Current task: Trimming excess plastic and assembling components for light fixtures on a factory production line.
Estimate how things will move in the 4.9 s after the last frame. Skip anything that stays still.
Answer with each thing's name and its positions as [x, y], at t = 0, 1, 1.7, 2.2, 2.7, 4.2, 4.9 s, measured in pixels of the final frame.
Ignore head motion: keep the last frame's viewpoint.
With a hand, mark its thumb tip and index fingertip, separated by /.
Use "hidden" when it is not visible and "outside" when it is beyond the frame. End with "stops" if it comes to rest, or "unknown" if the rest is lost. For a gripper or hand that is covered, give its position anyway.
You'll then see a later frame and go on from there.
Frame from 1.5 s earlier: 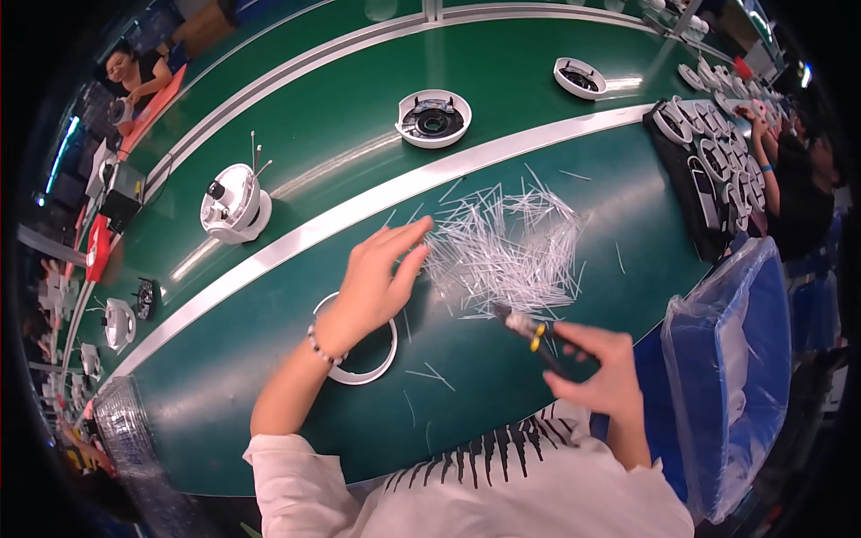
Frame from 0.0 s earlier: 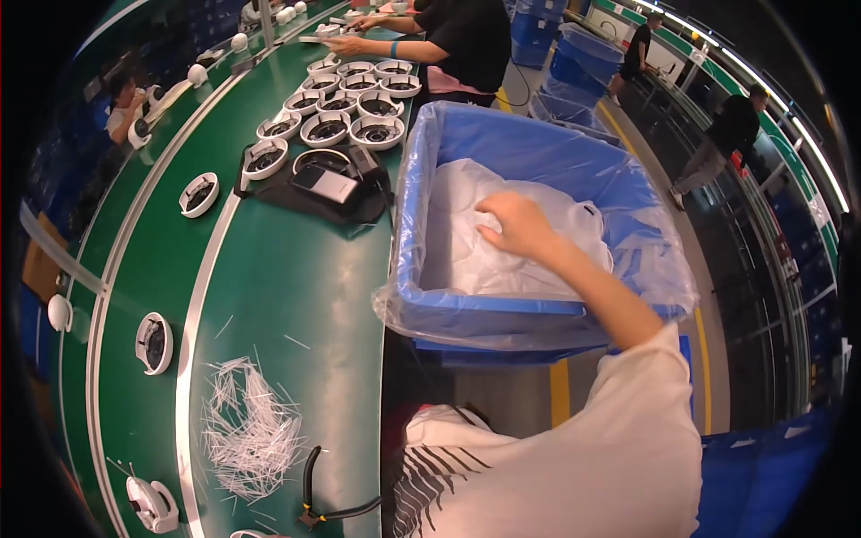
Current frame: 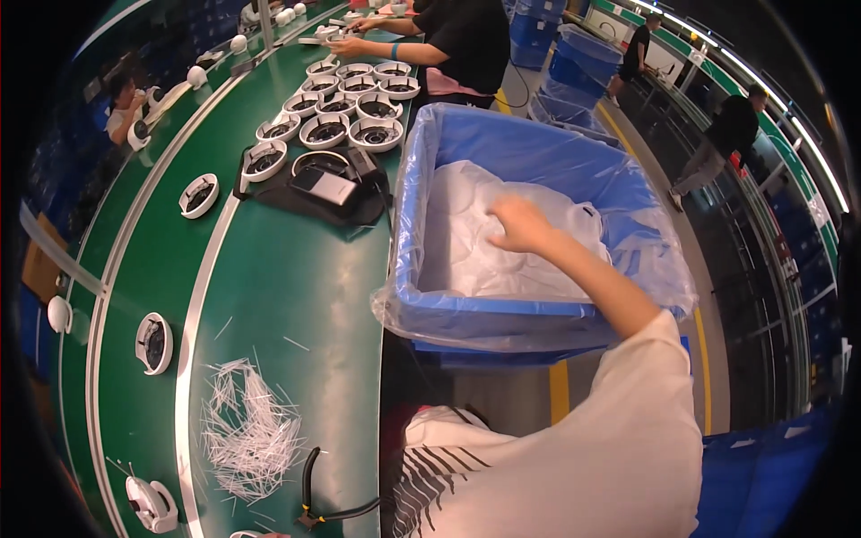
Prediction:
white foam sheet: [504, 242] [496, 245] [483, 255] [390, 359] [392, 405] [732, 290] hidden
left hand: outside [269, 512]/[286, 510] [405, 400]/[394, 360] [397, 406]/[394, 358] [416, 434]/[388, 404] [429, 417]/[428, 384] [397, 397]/[393, 349]
right hand: [486, 260]/[485, 235] [496, 259]/[497, 256] [472, 379]/[446, 360] [421, 408]/[361, 366] [385, 393]/[382, 372] [730, 304]/[750, 286] [778, 155]/[769, 138]

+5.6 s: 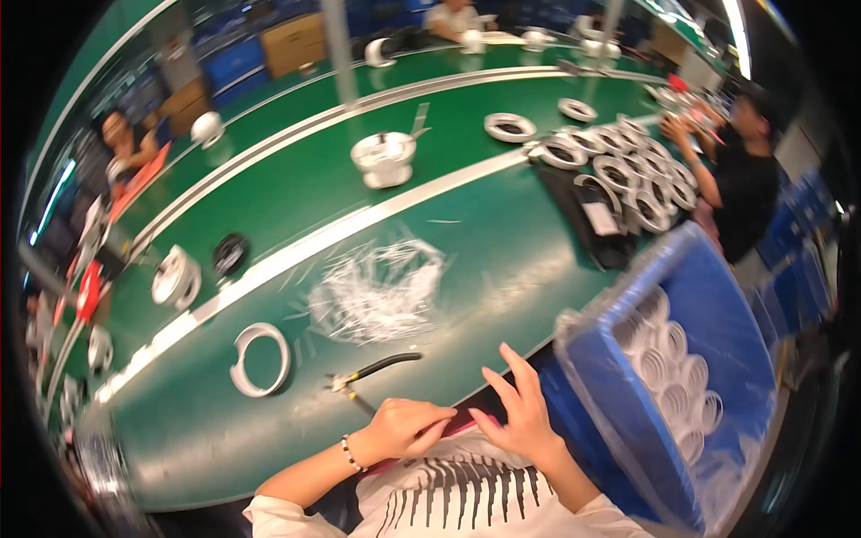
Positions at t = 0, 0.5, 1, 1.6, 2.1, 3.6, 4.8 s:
white plastic ring: [261, 359] [261, 359] [293, 357] [312, 319] [410, 212] [365, 242] [347, 246]
black round component: [230, 253] [230, 253] [230, 253] [230, 253] [297, 208] [357, 231] [334, 236]
left hand: [439, 422]/[450, 415] [277, 385]/[270, 371] [274, 348]/[259, 331] [278, 307]/[279, 302] [284, 205]/[272, 204] [327, 230]/[368, 218] [312, 244]/[356, 229]
right hand: [486, 411]/[499, 371] [385, 414]/[361, 371] [311, 395]/[276, 319] [329, 362]/[309, 274] [395, 262]/[440, 179] [361, 297]/[392, 205] [339, 303]/[373, 201]

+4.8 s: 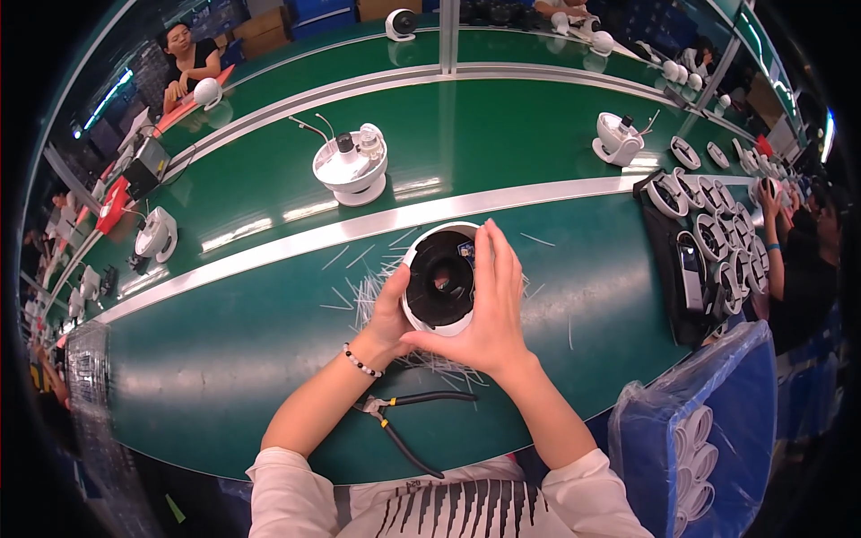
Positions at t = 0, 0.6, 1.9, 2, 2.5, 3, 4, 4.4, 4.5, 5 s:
black and yellow cutting pliers: [389, 412] [389, 412] [389, 412] [389, 412] [389, 412] [318, 416] [432, 418] [473, 429] [474, 436] [468, 391]
white plastic ring: [444, 278] [385, 289] [333, 292] [329, 291] [285, 293] [279, 192] [249, 190] stops
black round component: [441, 278] [361, 294] [316, 293] [313, 291] [269, 288] [280, 190] [249, 189] stops
white housing with wires: [351, 164] [351, 164] [351, 164] [351, 164] [351, 164] [351, 164] [351, 164] [447, 139] [450, 136] [305, 233]
left hand: [396, 259]/[452, 244] [342, 268]/[433, 257] [353, 297]/[382, 249] [342, 291]/[373, 240] [309, 242]/[345, 250] [290, 183]/[297, 185] [446, 169]/[449, 181] [484, 143]/[489, 153] [488, 148]/[490, 149] [361, 251]/[378, 187]
right hand: [410, 334]/[492, 229] [381, 336]/[460, 234] [345, 339]/[413, 246] [342, 341]/[410, 250] [365, 309]/[351, 281] [346, 475]/[330, 412] [429, 463]/[438, 422] [456, 436]/[490, 421] [456, 438]/[487, 424] [449, 428]/[481, 406]

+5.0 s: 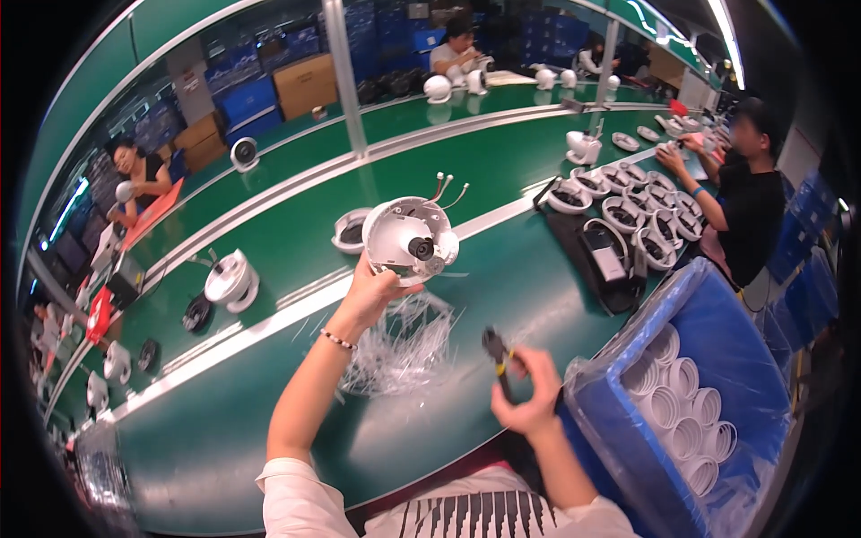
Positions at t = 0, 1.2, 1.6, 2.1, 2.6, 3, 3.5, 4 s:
black and yellow cutting pliers: [502, 360] [362, 308] [442, 270] [461, 258] [445, 263] [428, 280] [421, 290] [427, 283]
white housing with wires: [408, 241] [277, 340] [246, 297] [351, 222] [424, 180] stops
white housing with wires: [231, 281] [231, 281] [231, 281] [231, 281] [293, 240] [346, 249] [375, 270] [386, 269]
left hand: [398, 281]/[396, 237] [332, 346]/[318, 300] [315, 303]/[255, 282] [362, 233]/[362, 227] [299, 243]/[308, 246] [342, 289]/[330, 258] [359, 316]/[347, 272] [366, 317]/[354, 271]
right hand: [501, 381]/[518, 347] [416, 325]/[408, 288] [438, 299]/[450, 269] [455, 290]/[469, 266] [443, 301]/[450, 270] [471, 305]/[415, 313] [453, 312]/[409, 321] [451, 304]/[413, 313]

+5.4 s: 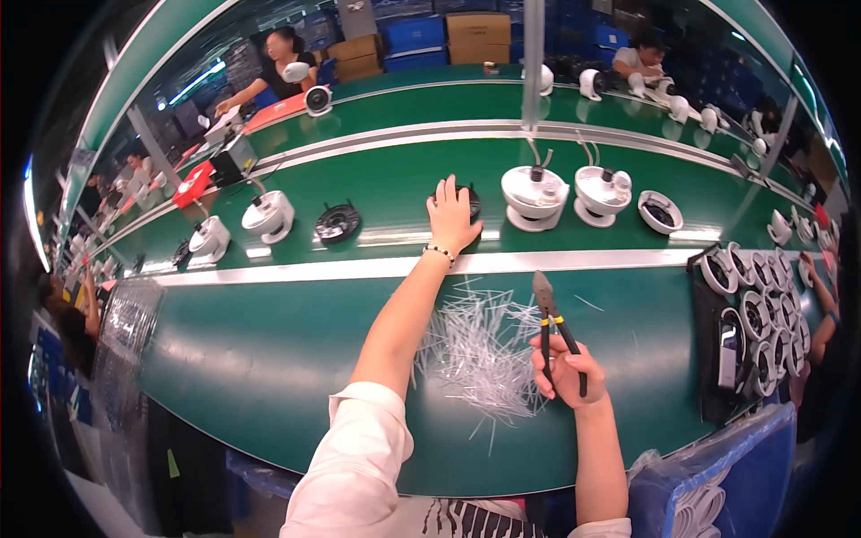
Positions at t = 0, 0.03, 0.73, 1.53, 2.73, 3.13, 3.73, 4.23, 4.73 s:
black and yellow cutting pliers: [552, 320] [552, 322] [522, 352] [515, 341] [501, 346] [490, 341] [499, 332] [494, 343] [486, 377]
black round component: [460, 204] [461, 206] [292, 308] [281, 305] stops
black round component: [338, 223] [338, 223] [338, 223] [228, 291] [226, 328] stops
white housing with wires: [269, 215] [269, 215] [269, 215] [269, 215] [350, 206] [436, 283] [449, 297] [430, 264] [447, 195]
left hand: [481, 217]/[465, 203] [473, 219]/[459, 201] [335, 279]/[303, 276] [235, 305]/[237, 290] [345, 230]/[346, 212] [408, 312]/[410, 270] [419, 323]/[425, 278] [410, 296]/[405, 258] [434, 201]/[440, 192]
right hand: [568, 354]/[530, 339] [569, 355]/[531, 341] [548, 386]/[506, 367] [538, 381]/[496, 361] [529, 379]/[479, 365] [520, 374]/[471, 361] [516, 362]/[484, 355] [517, 375]/[481, 368] [511, 416]/[476, 377]

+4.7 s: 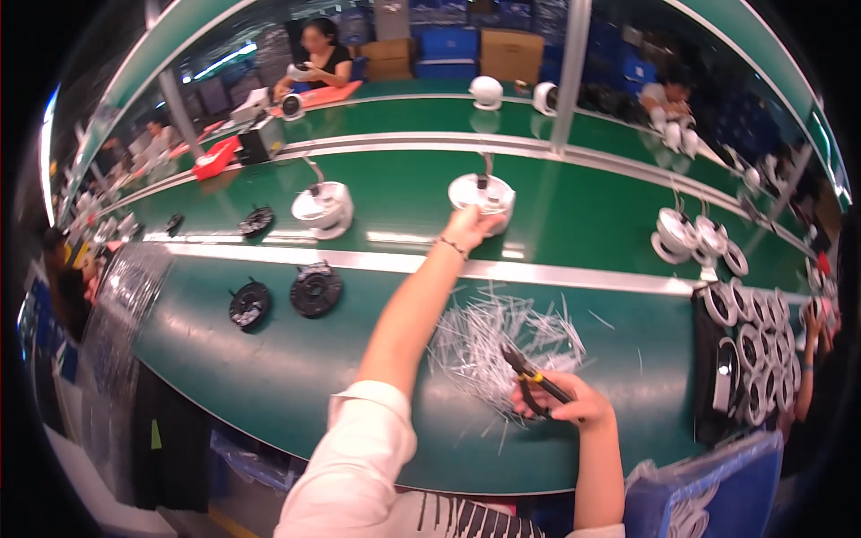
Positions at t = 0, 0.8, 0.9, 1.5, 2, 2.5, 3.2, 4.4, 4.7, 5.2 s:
black and yellow cutting pliers: [530, 378] [552, 359] [554, 354] [551, 342] [554, 343] [555, 341] [564, 352] [391, 422] [502, 429] hidden
white housing with wires: [482, 202] [518, 201] stops
white housing with wires: [323, 208] [350, 198] [386, 205] [511, 299] [510, 300] [498, 278] [508, 195] stops
left hand: [478, 205]/[483, 198] [363, 213]/[357, 200] [385, 230]/[377, 205] [475, 327]/[487, 271] [471, 328]/[490, 265] [469, 301]/[480, 242] [428, 195]/[416, 195] [260, 266]/[265, 242] [448, 430]/[468, 416] [488, 502]/[523, 493]
right hand: [553, 416]/[518, 378] [574, 401]/[530, 365] [578, 394]/[529, 363] [583, 378]/[532, 357] [588, 376]/[538, 357] [579, 373]/[545, 356] [594, 383]/[548, 366] [399, 455]/[407, 416] [447, 509]/[479, 476] outside

